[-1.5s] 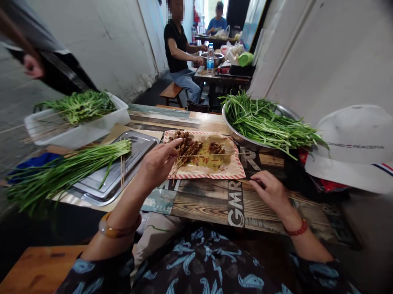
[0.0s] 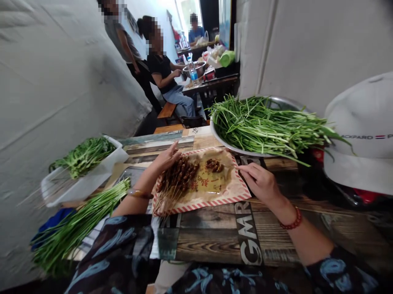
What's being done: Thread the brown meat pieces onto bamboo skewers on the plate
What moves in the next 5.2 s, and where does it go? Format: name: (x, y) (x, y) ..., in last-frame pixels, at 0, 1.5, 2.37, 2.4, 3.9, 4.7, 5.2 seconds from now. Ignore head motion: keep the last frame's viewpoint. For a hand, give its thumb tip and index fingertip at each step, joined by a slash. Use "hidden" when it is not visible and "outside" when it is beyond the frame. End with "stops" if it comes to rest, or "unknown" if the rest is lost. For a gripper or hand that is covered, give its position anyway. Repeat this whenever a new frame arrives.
bamboo skewer: (238, 167) (240, 168) (234, 172) (233, 172) (237, 175) (241, 177) (244, 178)
brown meat piece: hidden (217, 162) (209, 168) (209, 169) (205, 170) stops
left hand: (181, 153)/(178, 141) (223, 169)/(222, 166) (209, 172)/(207, 166) (208, 172)/(206, 167) (201, 171)/(202, 168) (201, 172)/(202, 167) (205, 173)/(205, 168)
right hand: (243, 173)/(236, 169) (246, 171)/(239, 169) (241, 178)/(233, 172) (241, 178)/(232, 172) (242, 180)/(232, 174) stops

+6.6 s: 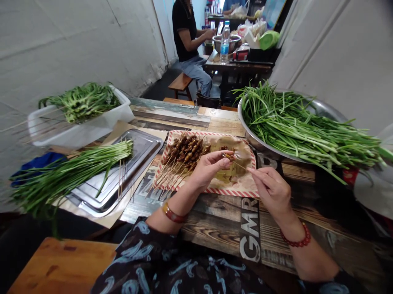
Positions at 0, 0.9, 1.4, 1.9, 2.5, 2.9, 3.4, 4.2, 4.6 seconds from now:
brown meat piece: (229, 155) (228, 158) (230, 157) (231, 161) (229, 158) (232, 162) (244, 162) stops
left hand: (231, 161)/(234, 154) (228, 157)/(230, 151) (228, 158)/(230, 155) (232, 160)/(235, 159) (226, 155)/(227, 153) (231, 160)/(233, 159) (224, 151)/(224, 144) (223, 163)/(224, 163) (223, 157)/(225, 153)

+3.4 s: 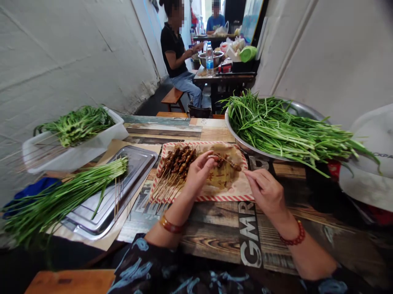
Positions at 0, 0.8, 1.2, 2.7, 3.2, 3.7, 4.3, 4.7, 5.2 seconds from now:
brown meat piece: hidden (216, 161) (218, 159) (205, 157) (206, 157) (209, 159) (213, 161) (212, 162) (216, 164)
left hand: (215, 160)/(215, 152) (217, 171)/(219, 171) (216, 165)/(218, 161) (203, 155)/(201, 155) (204, 156)/(202, 155) (207, 159)/(205, 155) (212, 161)/(211, 159) (210, 159)/(213, 158) (216, 162)/(218, 162)

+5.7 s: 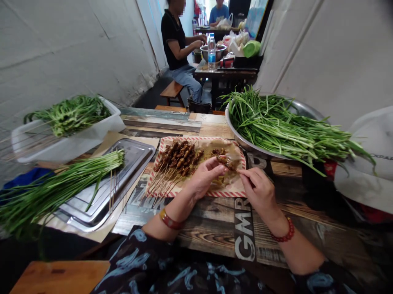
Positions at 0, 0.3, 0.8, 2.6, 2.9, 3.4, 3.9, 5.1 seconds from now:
bamboo skewer: (238, 171) (235, 174) (235, 174) (250, 165) (248, 164) (246, 167) (240, 169) (240, 170)
brown meat piece: (233, 167) (230, 171) (229, 170) (246, 162) (244, 160) (241, 163) (237, 168) (237, 169)
brown meat piece: (225, 161) (222, 167) (222, 163) (239, 153) (234, 152) (231, 156) (225, 161) (224, 162)
brown meat piece: hidden hidden hidden (217, 147) (216, 148) (205, 152) stops
left hand: (225, 166)/(227, 158) (230, 171)/(230, 167) (223, 166)/(225, 156) (222, 151)/(224, 151) (219, 151)/(220, 149) (208, 155)/(207, 149) (202, 153)/(204, 147) (204, 154)/(201, 150)
right hand: (242, 176)/(237, 173) (239, 178)/(234, 177) (239, 177)/(235, 179) (256, 169)/(250, 169) (254, 170)/(249, 169) (252, 171)/(247, 170) (248, 176)/(243, 172) (248, 177)/(242, 173)

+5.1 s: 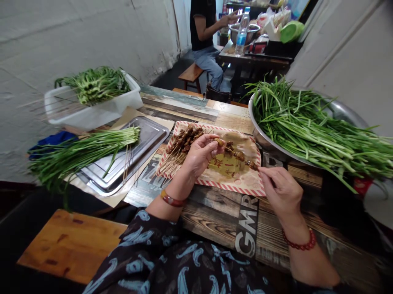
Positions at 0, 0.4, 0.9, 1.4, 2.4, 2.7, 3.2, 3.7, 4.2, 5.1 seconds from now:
bamboo skewer: (254, 167) (254, 167) (253, 167) (253, 168) (250, 169) (250, 170) (248, 168) stops
brown meat piece: (251, 165) (251, 164) (251, 165) (250, 166) (247, 168) (247, 168) (241, 164) (236, 160) (241, 165) (241, 165)
brown meat piece: (239, 155) (239, 155) (238, 155) (240, 157) (236, 157) (236, 157) (232, 155) (230, 153) hidden hidden
brown meat piece: (220, 143) (221, 144) (223, 145) (226, 145) (227, 148) (228, 148) (226, 147) (224, 145) (235, 156) (237, 157)
left hand: (220, 143)/(217, 139) (221, 144)/(218, 139) (224, 146)/(222, 141) (223, 143)/(225, 138) (227, 148)/(228, 144) (229, 149)/(230, 145) (227, 147)/(227, 144) (224, 142)/(222, 140) (239, 159)/(241, 158) (238, 156)/(240, 152)
right hand: (262, 175)/(257, 170) (261, 175)/(257, 170) (261, 175)/(256, 170) (259, 174)/(255, 171) (256, 175)/(252, 174) (256, 174)/(252, 174) (253, 175)/(248, 172) (253, 176)/(250, 177) (250, 175)/(245, 175) (252, 175)/(246, 175)

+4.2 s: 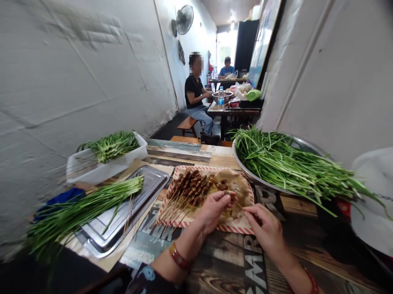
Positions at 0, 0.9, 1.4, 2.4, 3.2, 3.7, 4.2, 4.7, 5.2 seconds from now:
bamboo skewer: (242, 208) (242, 208) (240, 209) (240, 208) (240, 207) (239, 210) (245, 206) (228, 189) (191, 194)
brown meat piece: (237, 203) (237, 204) (233, 202) (233, 203) (233, 201) (233, 205) (237, 202) (219, 179) (189, 184)
brown meat piece: hidden hidden (227, 195) (224, 193) (227, 196) (229, 197) (231, 197) (214, 173) (189, 178)
brown meat piece: (230, 195) (231, 196) (218, 188) (215, 185) (223, 191) (224, 196) (220, 193) (210, 167) (189, 172)
left hand: (232, 198)/(235, 197) (231, 195)/(234, 191) (218, 187)/(221, 187) (213, 183)/(215, 182) (224, 191)/(226, 187) (223, 191)/(227, 191) (227, 196)/(226, 181) (194, 233)/(233, 238) (169, 255)/(213, 281)
right hand: (246, 213)/(243, 214) (248, 213)/(244, 213) (247, 216)/(244, 215) (249, 217)/(245, 217) (248, 213)/(242, 212) (247, 214)/(242, 213) (253, 213)/(251, 212) (233, 201)/(237, 201) (192, 199)/(194, 202)

